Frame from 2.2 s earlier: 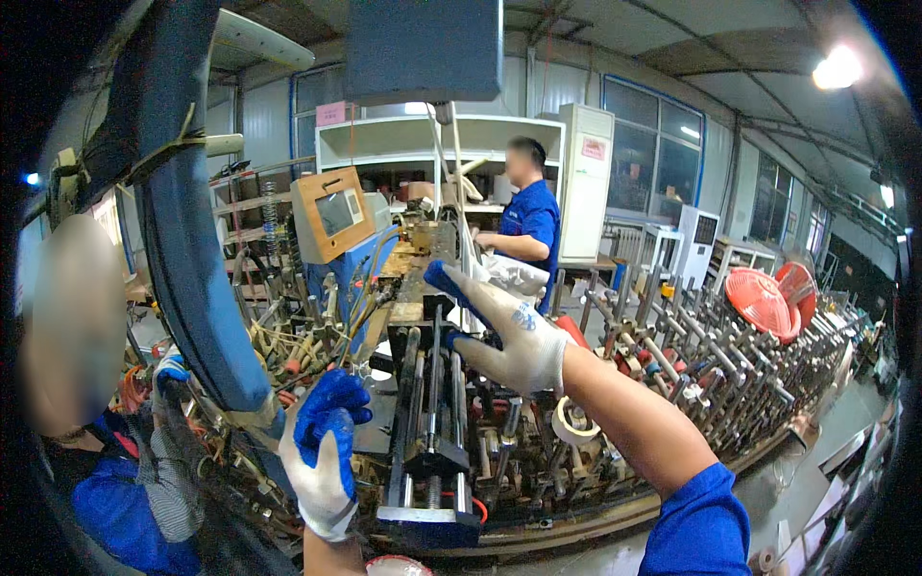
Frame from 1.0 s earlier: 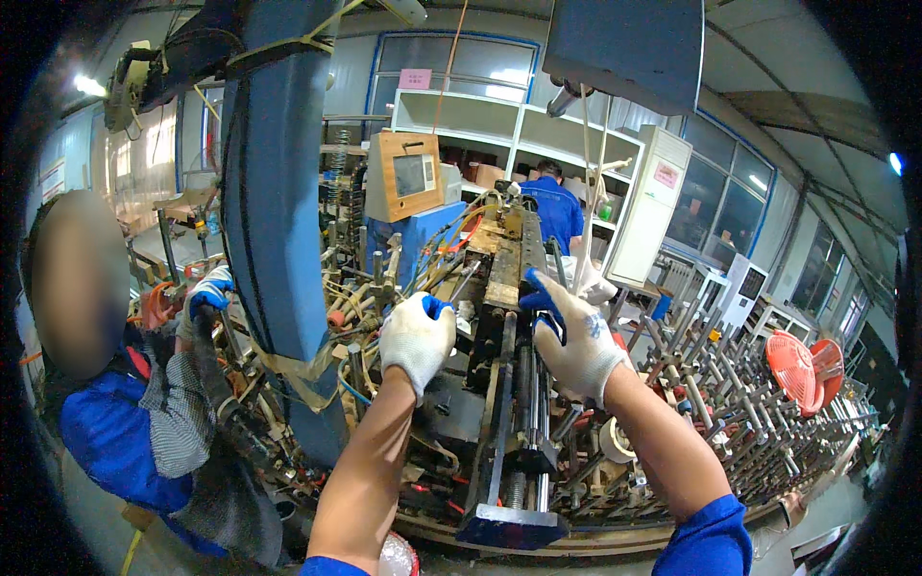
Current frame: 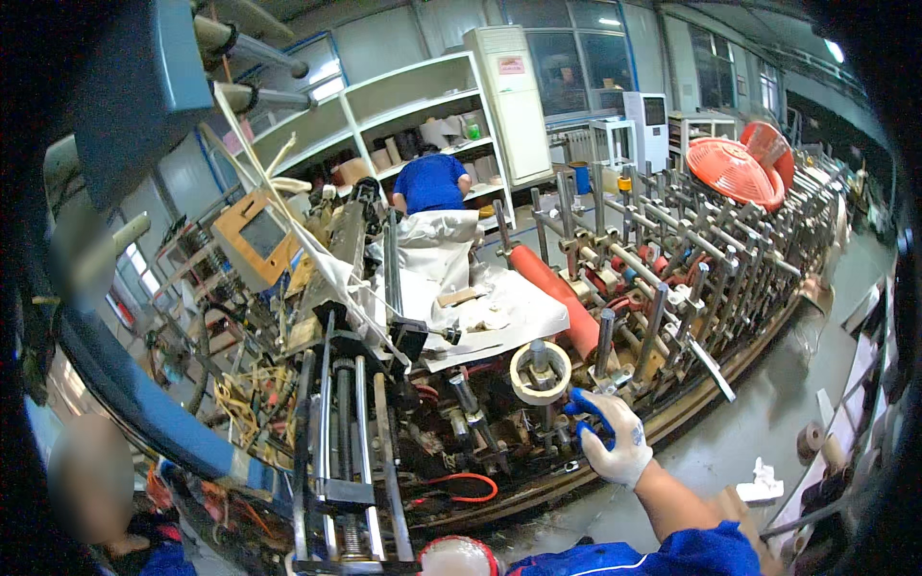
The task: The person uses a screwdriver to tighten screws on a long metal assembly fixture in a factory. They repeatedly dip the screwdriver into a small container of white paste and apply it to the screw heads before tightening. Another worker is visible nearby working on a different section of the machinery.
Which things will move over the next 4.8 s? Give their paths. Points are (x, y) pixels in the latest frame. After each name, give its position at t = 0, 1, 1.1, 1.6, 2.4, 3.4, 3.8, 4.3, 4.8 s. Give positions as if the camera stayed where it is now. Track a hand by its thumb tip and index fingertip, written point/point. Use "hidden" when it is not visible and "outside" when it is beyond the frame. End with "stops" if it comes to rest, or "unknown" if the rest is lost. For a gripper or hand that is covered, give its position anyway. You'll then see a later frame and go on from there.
long metal hex key: (304, 427) (323, 435) (326, 428) (318, 426) hidden hidden hidden hidden hidden
left hand: (309, 552)/(301, 539) (337, 466)/(326, 465) (342, 460)/(331, 461) (358, 473)/(324, 451) (387, 571)/(366, 553) (591, 382)/(579, 341) (588, 371)/(558, 339) (585, 375)/(551, 347) (586, 374)/(551, 348)
right hand: (584, 434)/(584, 395) (606, 448)/(599, 423) (606, 455)/(598, 430) (599, 483)/(594, 457) (657, 418)/(658, 391) (641, 311)/(654, 317) stops

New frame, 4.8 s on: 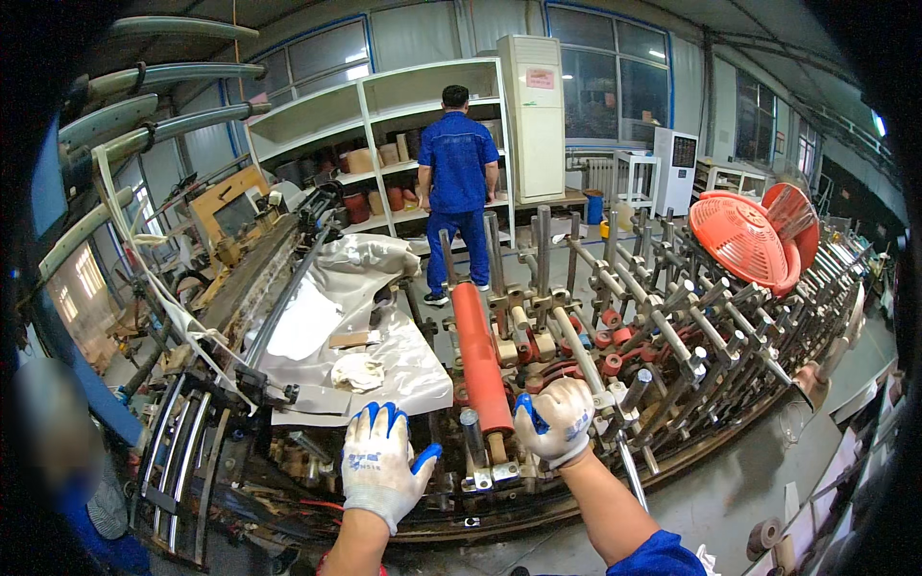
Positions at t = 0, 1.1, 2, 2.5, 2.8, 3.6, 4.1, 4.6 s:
left hand: (431, 454)/(398, 417) (431, 451)/(394, 417) (421, 484)/(390, 432) (423, 480)/(387, 438) (423, 476)/(389, 436) (457, 541)/(433, 511) outside outside

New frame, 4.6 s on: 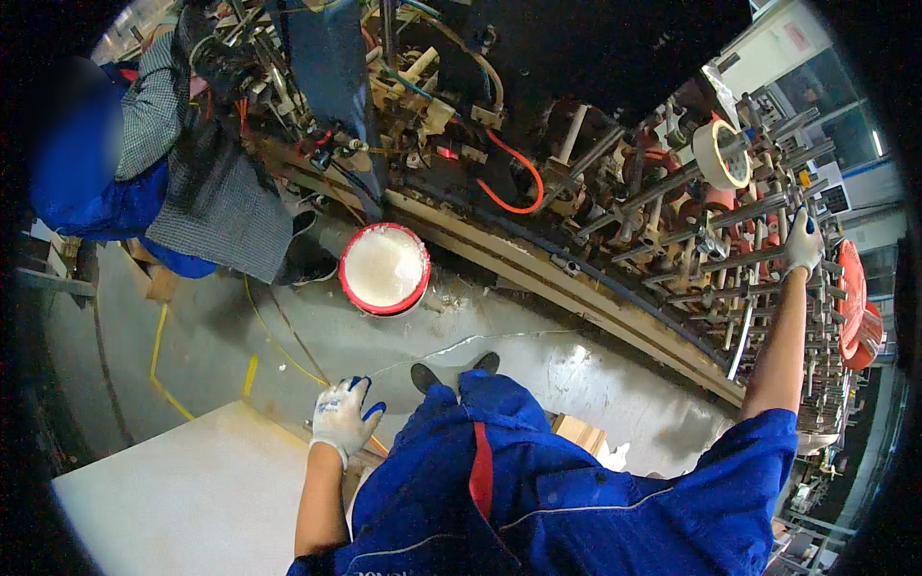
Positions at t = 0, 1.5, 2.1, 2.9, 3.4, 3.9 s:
left hand: (381, 411)/(365, 383) (418, 72)/(398, 16) (435, 110)/(425, 51) (447, 15)/outside outside outside
right hand: (801, 207)/(800, 217) (792, 227)/(787, 239) (788, 226)/(787, 241) (790, 232)/(790, 241) (782, 222)/(783, 233) (779, 226)/(784, 235)

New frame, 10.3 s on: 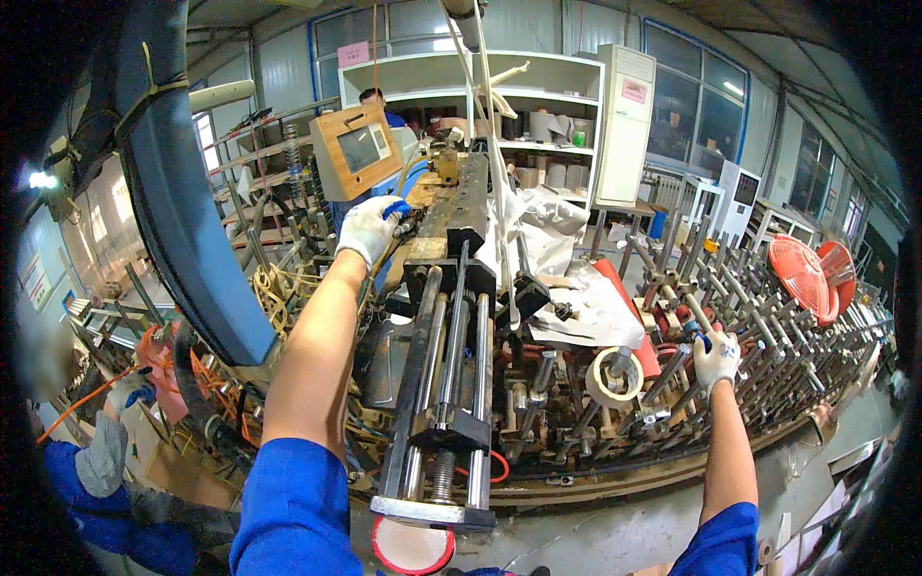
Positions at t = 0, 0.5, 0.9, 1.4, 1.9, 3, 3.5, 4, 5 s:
thin screwdriver: hidden hidden hidden hidden hidden hidden (526, 178) (384, 260) (386, 243)
left hand: (403, 210)/(401, 203) (397, 212)/(401, 206) (397, 211)/(398, 204) (412, 213)/(399, 207) (392, 194)/(385, 195) outside (330, 467)/(290, 399) (378, 334)/(385, 313) (386, 262)/(378, 269)
right hand: (699, 339)/(706, 345) (699, 341)/(706, 343) (702, 338)/(709, 344) (700, 341)/(707, 343) (698, 341)/(704, 343) (626, 220)/(620, 232) (531, 216)/(503, 208) (374, 239)/(378, 248) (473, 546)/(446, 474)

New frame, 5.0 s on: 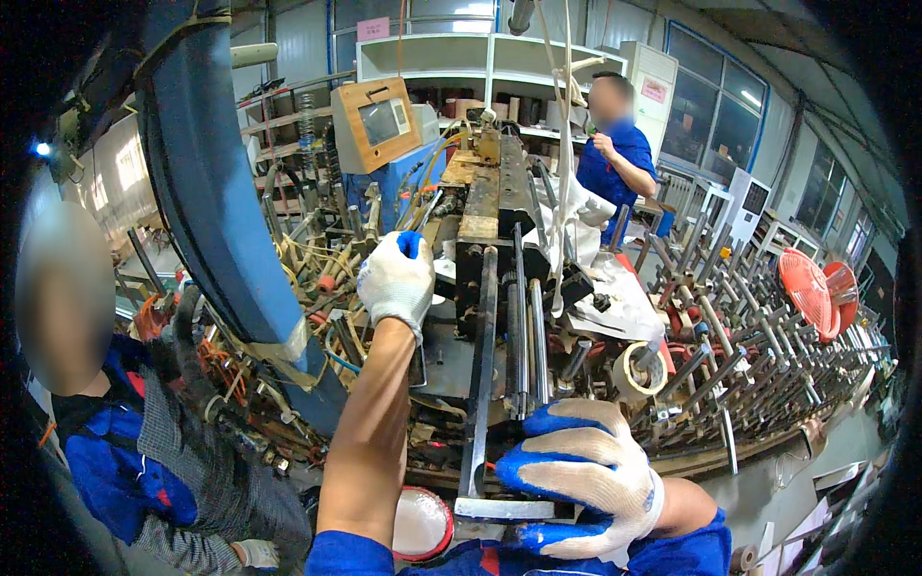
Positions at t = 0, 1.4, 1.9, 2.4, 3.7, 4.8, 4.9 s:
left hand: (423, 239)/(412, 246) (420, 223)/(411, 223) (429, 235)/(426, 231) (437, 232)/(423, 228) (417, 223)/(411, 216) stops
right hand: (531, 539)/(516, 467) (522, 542)/(505, 474) (522, 543)/(505, 473) (524, 327)/(504, 275) (444, 211)/(433, 203) stops

